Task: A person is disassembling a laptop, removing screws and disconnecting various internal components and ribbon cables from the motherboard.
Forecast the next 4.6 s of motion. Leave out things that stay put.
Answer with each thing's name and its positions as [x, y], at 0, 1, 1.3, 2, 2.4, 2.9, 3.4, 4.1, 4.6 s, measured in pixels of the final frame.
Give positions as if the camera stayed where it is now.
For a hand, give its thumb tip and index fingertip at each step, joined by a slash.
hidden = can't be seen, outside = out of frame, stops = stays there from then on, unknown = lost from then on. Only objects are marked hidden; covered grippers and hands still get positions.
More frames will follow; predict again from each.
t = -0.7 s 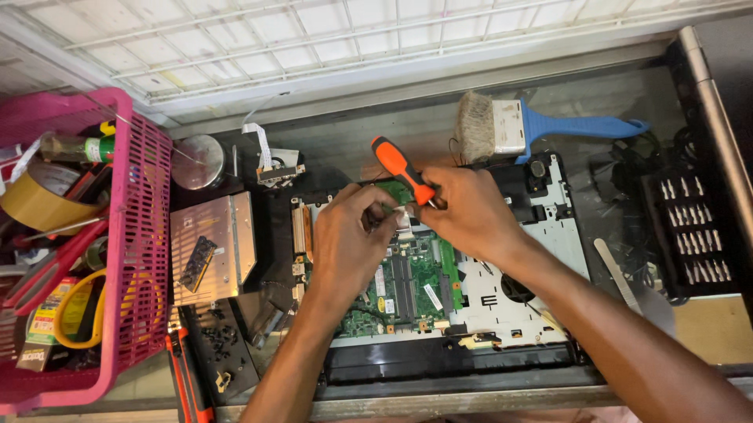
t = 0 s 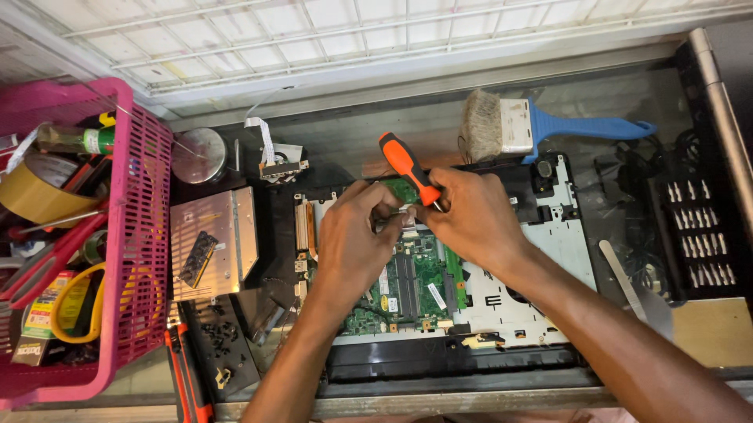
orange and black screwdriver: [424, 188] [422, 191] [427, 190] [486, 122] [507, 129] [485, 138] [460, 132] [427, 122] [427, 128]
left hand: [404, 217]/[400, 208] [379, 210]/[399, 208] [375, 212]/[398, 204] [392, 207]/[405, 199] [420, 236]/[432, 230] [393, 211]/[404, 200] [379, 209]/[397, 200] [379, 198]/[396, 191] [380, 199]/[394, 192]
right hand: [422, 211]/[428, 204] [430, 205]/[424, 187] [433, 201]/[426, 184] [452, 149]/[462, 145] [447, 161]/[464, 147] [427, 165]/[427, 158] [416, 166]/[418, 157] [403, 167]/[407, 158] [398, 179]/[405, 160]

